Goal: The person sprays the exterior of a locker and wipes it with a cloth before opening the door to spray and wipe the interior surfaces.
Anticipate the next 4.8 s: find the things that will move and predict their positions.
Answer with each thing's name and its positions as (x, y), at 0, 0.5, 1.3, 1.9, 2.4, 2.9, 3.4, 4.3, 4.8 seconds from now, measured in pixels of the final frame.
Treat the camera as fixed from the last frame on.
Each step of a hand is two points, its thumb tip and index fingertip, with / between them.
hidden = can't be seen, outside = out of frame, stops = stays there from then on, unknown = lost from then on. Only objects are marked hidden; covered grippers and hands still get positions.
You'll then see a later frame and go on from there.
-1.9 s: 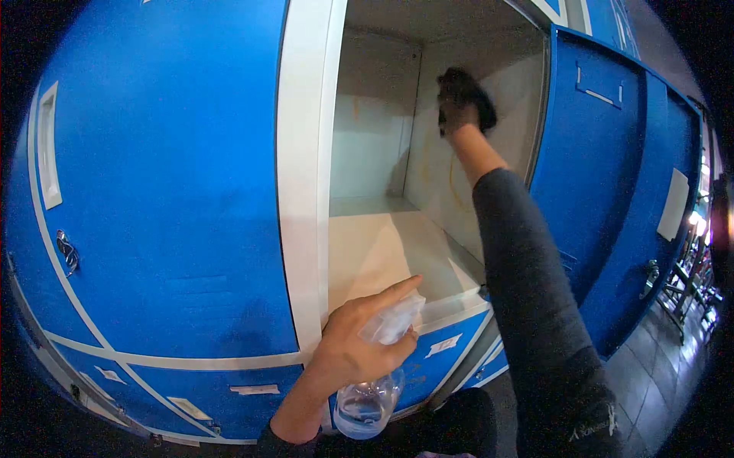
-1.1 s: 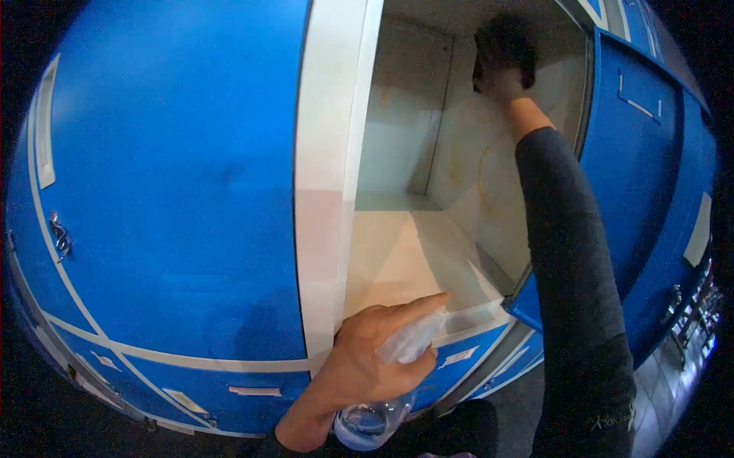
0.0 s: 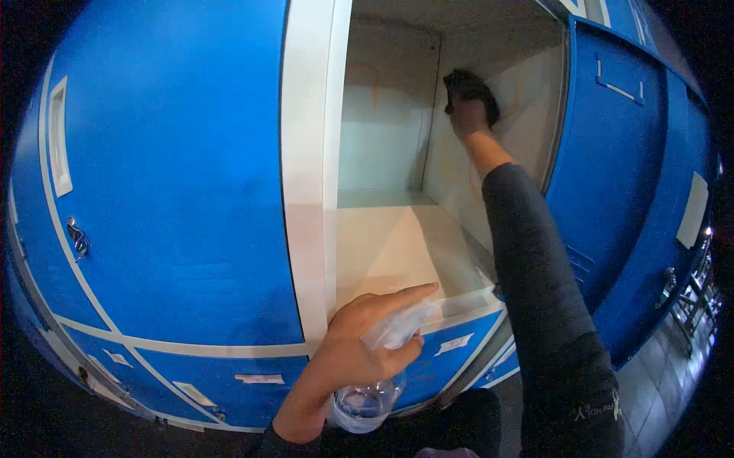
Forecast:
dark cleaning cloth: (471, 95) (453, 159) (460, 133) (481, 84) (453, 163) (467, 115) (454, 155) (458, 186) (501, 69)
right hand: (451, 109)/(453, 88) (439, 160)/(443, 147) (445, 135)/(444, 120) (453, 90)/(459, 77) (440, 164)/(439, 149) (448, 114)/(452, 95) (445, 157)/(449, 144) (439, 200)/(442, 202) (482, 73)/(484, 58)

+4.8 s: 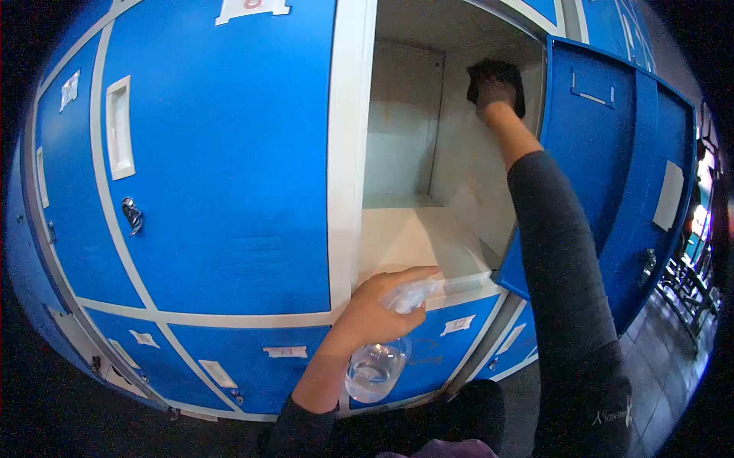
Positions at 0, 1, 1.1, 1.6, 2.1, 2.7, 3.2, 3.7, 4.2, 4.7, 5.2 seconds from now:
clear spray bottle: (381, 350) (380, 350) (381, 350) (380, 351) (405, 331) (466, 245) (434, 280) (409, 326) (397, 344) (391, 348) (386, 350)
dark cleaning cloth: (495, 85) (494, 89) (505, 70) (466, 177) (484, 327) (522, 357) (511, 360) (656, 207) (495, 208) (524, 65) (501, 175)
left hand: (422, 305)/(436, 270) (420, 307)/(435, 271) (421, 306)/(437, 270) (421, 307)/(436, 271) (441, 282)/(447, 229) (486, 161)/(464, 116) (473, 201)/(455, 150) (453, 272)/(444, 207) (428, 293)/(430, 234) (428, 298)/(433, 241) (423, 299)/(432, 244)
right hand: (478, 89)/(480, 76) (474, 87)/(475, 77) (485, 80)/(486, 63) (446, 186)/(449, 182) (486, 303)/(482, 294) (537, 334)/(526, 332) (527, 338)/(515, 336) (678, 209)/(676, 173) (484, 244)/(474, 219) (517, 91)/(517, 72) (501, 217)/(501, 205)

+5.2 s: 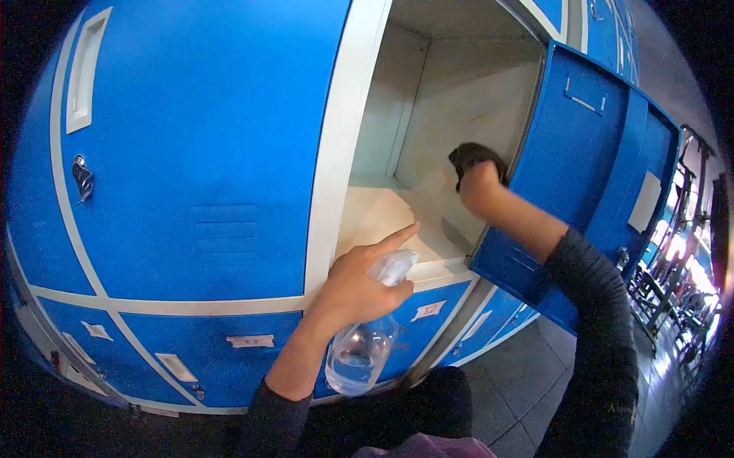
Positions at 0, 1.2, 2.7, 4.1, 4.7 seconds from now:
clear spray bottle: (365, 338) (368, 334) (386, 317) (384, 326) (360, 341)
dark cleaning cloth: (478, 163) (507, 61) (457, 219) (469, 102) (486, 133)
left hand: (404, 283)/(415, 225) (408, 284)/(417, 229) (419, 257)/(422, 198) (428, 284)/(441, 218) (410, 296)/(423, 231)
right hand: (475, 204)/(475, 192) (487, 80)/(489, 77) (428, 217)/(431, 218) (486, 86)/(482, 63) (465, 128)/(468, 109)

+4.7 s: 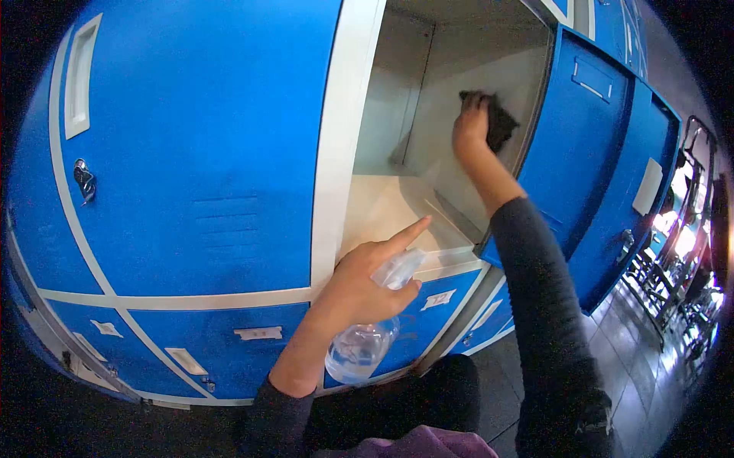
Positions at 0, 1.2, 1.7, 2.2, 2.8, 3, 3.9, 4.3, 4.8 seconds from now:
clear spray bottle: (366, 330) (368, 329) (372, 328) (369, 332) (370, 329) (369, 330) (370, 329) (371, 332) (381, 332)
dark cleaning cloth: (491, 119) (493, 128) (499, 106) (476, 197) (476, 192) (478, 190) (478, 152) (459, 173) (472, 217)
right hand: (470, 115)/(472, 96) (467, 119)/(473, 104) (467, 109)/(469, 95) (444, 208)/(449, 192) (447, 205)/(449, 188) (451, 212)/(454, 190) (449, 164)/(453, 146) (430, 175)/(430, 161) (490, 211)/(478, 188)

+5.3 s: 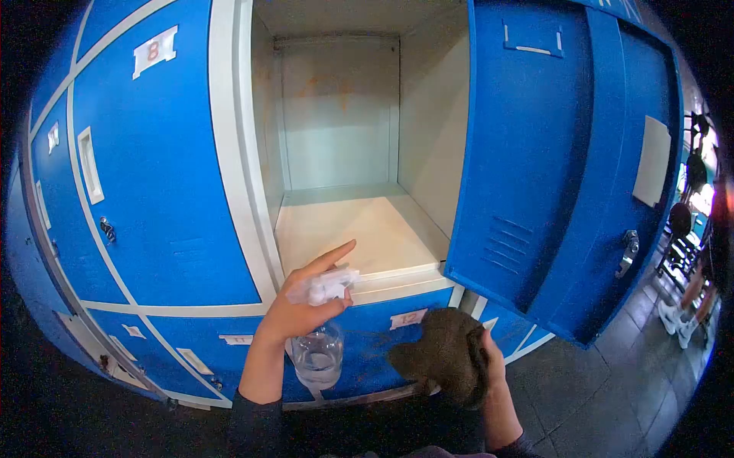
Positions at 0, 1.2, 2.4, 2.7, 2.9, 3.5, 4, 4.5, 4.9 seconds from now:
clear spray bottle: (319, 339) (360, 213) (348, 220) (335, 222) (331, 222) stops
dark cleaning cloth: (444, 355) (436, 366) (561, 245) (378, 28) (419, 7) (439, 121) (445, 68) (419, 147) (442, 62)
left hand: (345, 302)/(353, 244) (384, 160)/(380, 141) (363, 162)/(365, 157) (336, 164)/(330, 155) (330, 161)/(320, 154) stops
right hand: (480, 333)/(456, 327) (482, 355)/(456, 346) (511, 263)/(533, 199) (371, 54)/(357, 15) (413, 53)/(405, 29) (423, 135)/(416, 111) (429, 92)/(425, 64) (408, 157)/(406, 138) (422, 87)/(424, 69)

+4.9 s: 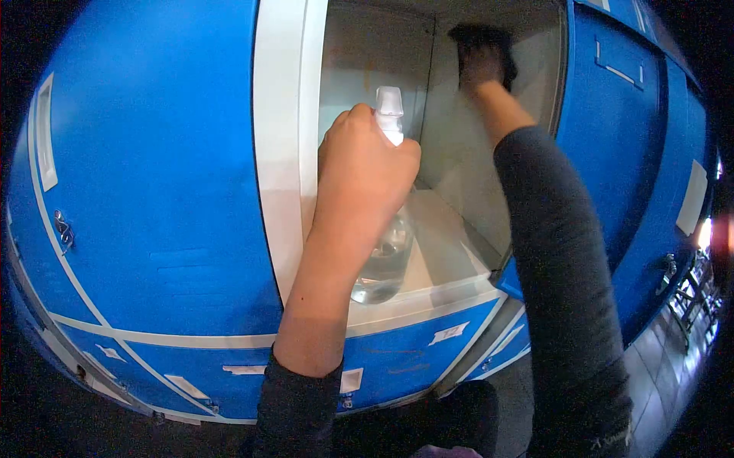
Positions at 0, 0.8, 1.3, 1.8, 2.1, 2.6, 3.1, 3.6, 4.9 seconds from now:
dark cleaning cloth: (484, 53) (480, 87) (472, 120) (507, 52) (514, 53) (463, 134) (504, 48) (449, 141) (494, 40)
right hand: (459, 75)/(461, 56) (447, 93)/(459, 69) (435, 135)/(449, 106) (466, 62)/(480, 36) (472, 56)/(487, 32) (432, 152)/(440, 114) (470, 54)/(480, 31) (432, 148)/(436, 128) (474, 52)/(472, 37)

